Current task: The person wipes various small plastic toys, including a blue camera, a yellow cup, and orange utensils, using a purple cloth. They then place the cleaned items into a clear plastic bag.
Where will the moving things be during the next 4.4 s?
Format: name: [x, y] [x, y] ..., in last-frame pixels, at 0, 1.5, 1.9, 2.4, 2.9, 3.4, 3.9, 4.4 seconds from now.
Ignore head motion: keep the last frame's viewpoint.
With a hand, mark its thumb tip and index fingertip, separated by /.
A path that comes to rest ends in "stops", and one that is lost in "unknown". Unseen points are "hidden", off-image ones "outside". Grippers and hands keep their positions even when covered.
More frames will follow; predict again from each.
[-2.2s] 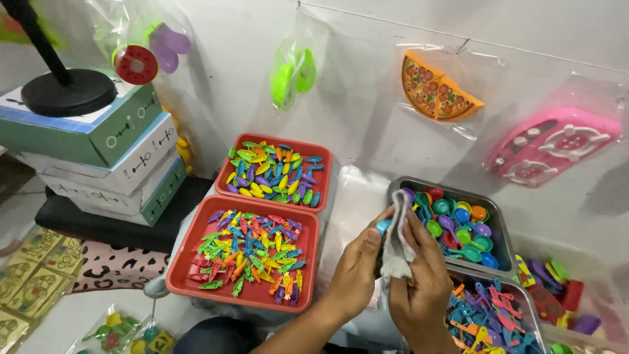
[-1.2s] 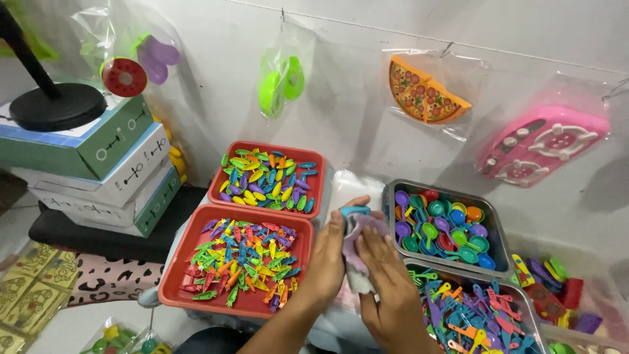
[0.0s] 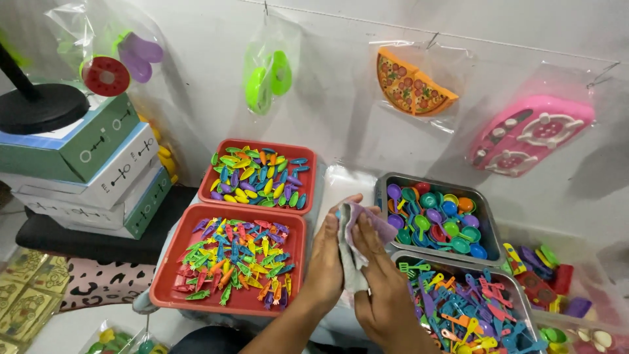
purple cloth: [360, 239] [377, 241] [384, 239] [337, 244] [370, 275] [392, 250] [368, 249] [363, 261]
blue toy stove (camera-like) with yellow rings: [339, 214] hidden [353, 241] [319, 209] [353, 233] [349, 216] [368, 215] [373, 222]
left hand: [329, 215]/[361, 197] [360, 239]/[374, 217] [359, 223]/[359, 224] [295, 201]/[305, 192] [335, 211]/[334, 196] [325, 209]/[347, 203] [343, 220]/[370, 226] [352, 225]/[377, 228]
right hand: [362, 292]/[350, 233] [376, 257]/[370, 233] [389, 262]/[376, 226] [362, 302]/[337, 247] [354, 272]/[362, 256] [386, 249]/[384, 240] [387, 280]/[366, 235] [376, 278]/[362, 245]

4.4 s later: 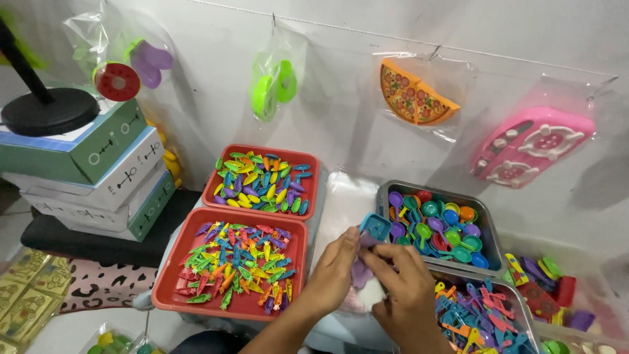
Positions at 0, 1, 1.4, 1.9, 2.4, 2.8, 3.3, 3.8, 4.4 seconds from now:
purple cloth: [363, 269] [380, 251] [377, 254] [380, 255] [373, 261] [374, 258] [355, 280] [356, 279] [367, 275]
blue toy stove (camera-like) with yellow rings: [372, 231] [361, 249] [355, 245] [362, 244] [365, 227] [358, 229] [358, 231] [356, 229] [372, 231]
left hand: [352, 234]/[377, 237] [355, 232]/[371, 254] [347, 227]/[363, 249] [356, 231]/[372, 250] [347, 229]/[353, 227] [340, 223]/[360, 226] [338, 224]/[369, 237] [334, 226]/[361, 216] [347, 235]/[372, 230]
right hand: [375, 287]/[362, 254] [395, 281]/[381, 234] [391, 289]/[375, 240] [389, 285]/[378, 239] [373, 279]/[369, 240] [375, 272]/[373, 237] [360, 300]/[349, 268] [362, 305]/[347, 265] [368, 289]/[362, 256]

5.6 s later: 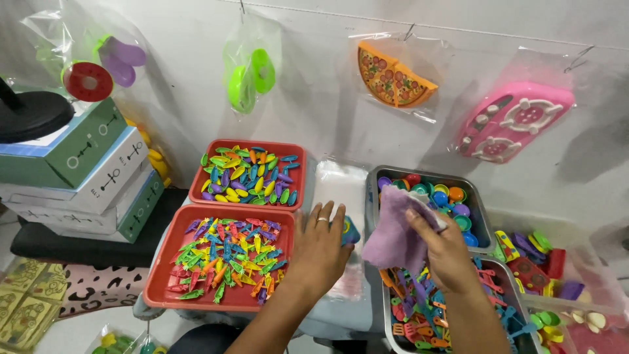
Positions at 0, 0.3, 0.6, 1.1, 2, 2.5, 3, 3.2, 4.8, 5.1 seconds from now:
purple cloth: [397, 231] [374, 248] [367, 251] [379, 258] [361, 277] [384, 277] [343, 227] [284, 185] [298, 221] [291, 202]
blue toy stove (camera-like) with yellow rings: [349, 232] [338, 238] [327, 245] stops
left hand: [350, 241]/[341, 205] [368, 243]/[365, 207] [358, 237]/[351, 201] [355, 255]/[356, 251] [362, 265]/[358, 257] [376, 296]/[366, 289] [341, 222]/[342, 231] [269, 182]/[279, 184] [292, 196]/[301, 180] [281, 198]/[286, 191]
right hand: [412, 218]/[403, 210] [382, 245]/[379, 239] [391, 238]/[386, 204] [384, 258]/[400, 252] [371, 264]/[366, 245] [371, 267]/[372, 253] [398, 222]/[390, 215] [406, 220]/[401, 210] [532, 339]/[543, 346] [536, 340]/[539, 342]

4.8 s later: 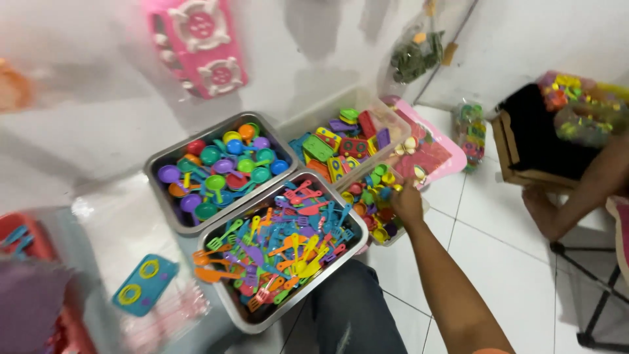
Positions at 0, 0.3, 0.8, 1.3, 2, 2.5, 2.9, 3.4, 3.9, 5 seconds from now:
purple cloth: [31, 307] [1, 294] [18, 276] outside [81, 297] [88, 294] [122, 280] [100, 294] [104, 308] [96, 309]
yellow toy cup: hidden hidden [163, 212] [7, 310] [51, 277] [18, 303] outside [46, 311] hidden [69, 286]
left hand: outside outside outside/[27, 260] outside/[23, 311] [59, 296]/[99, 290] [29, 303]/[76, 267] [96, 277]/[117, 250] [114, 277]/[100, 254] [72, 306]/[98, 274] [72, 305]/[111, 305]
right hand: [390, 188]/[401, 186] [396, 185]/[399, 184] [204, 208]/[187, 171] [91, 293]/[76, 251] [126, 266]/[103, 233] [98, 287]/[75, 248] [83, 299]/[46, 267] [88, 316]/[61, 284] [116, 277]/[117, 273] [124, 268]/[111, 259]

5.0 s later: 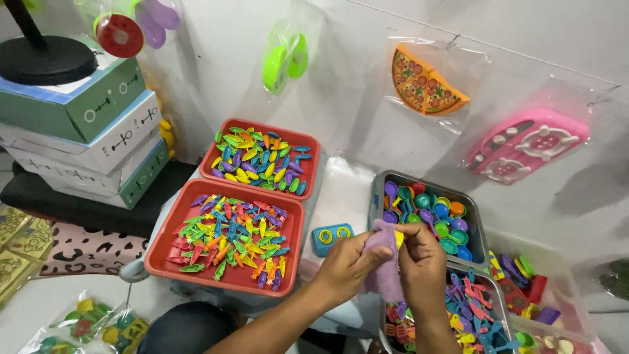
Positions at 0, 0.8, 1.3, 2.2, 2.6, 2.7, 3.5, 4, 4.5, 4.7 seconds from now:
purple cloth: [384, 261] [372, 243] [282, 186] [318, 191] [321, 199] [320, 196] [358, 239] [379, 239] [370, 270] [372, 274]
yellow toy cup: [398, 239] [392, 233] [333, 241] [337, 219] stops
green toy pan: hidden hidden hidden [450, 230] [443, 233] [448, 229] [374, 223] [385, 227] [380, 231] [378, 232]
left hand: [388, 249]/[382, 263] [374, 239]/[381, 234] [257, 160]/[270, 159] [304, 175]/[302, 175] [313, 175]/[309, 169] [307, 171]/[307, 166] [359, 214]/[369, 225] [350, 223]/[381, 218] [365, 258]/[362, 254] [366, 270]/[363, 261]
right hand: [388, 245]/[388, 234] [406, 238]/[410, 231] [342, 235]/[346, 235] [453, 240]/[454, 229] [443, 241]/[449, 232] [452, 232]/[455, 221] [388, 237]/[393, 222] [399, 238]/[392, 233] [384, 267]/[388, 269] [383, 270]/[390, 273]

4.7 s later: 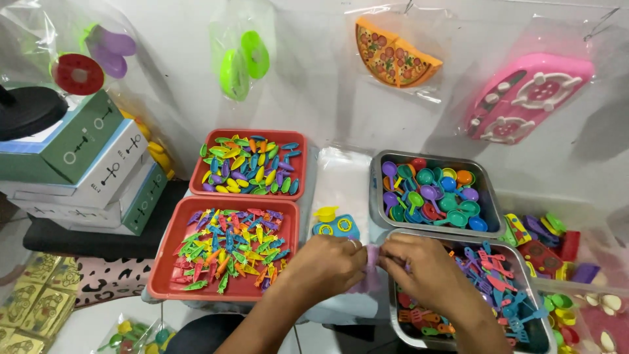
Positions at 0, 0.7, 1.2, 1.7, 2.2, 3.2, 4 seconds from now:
purple cloth: [370, 267] [358, 233] [349, 233] [354, 244] [354, 247] [355, 251] [268, 189]
green toy pan: [369, 224] [358, 234] [347, 219] [360, 216] [361, 216] [414, 206] [337, 208]
left hand: [362, 265]/[358, 255] [351, 233]/[360, 241] [342, 228]/[355, 230] [353, 228]/[346, 233] [356, 227]/[359, 240] [359, 246]/[352, 258] [260, 176]/[271, 178]
right hand: [380, 262]/[388, 263] [369, 253]/[370, 249] [359, 250]/[357, 234] [372, 252]/[364, 238] [372, 255]/[374, 255] [430, 202]/[425, 196] [383, 201]/[380, 186]

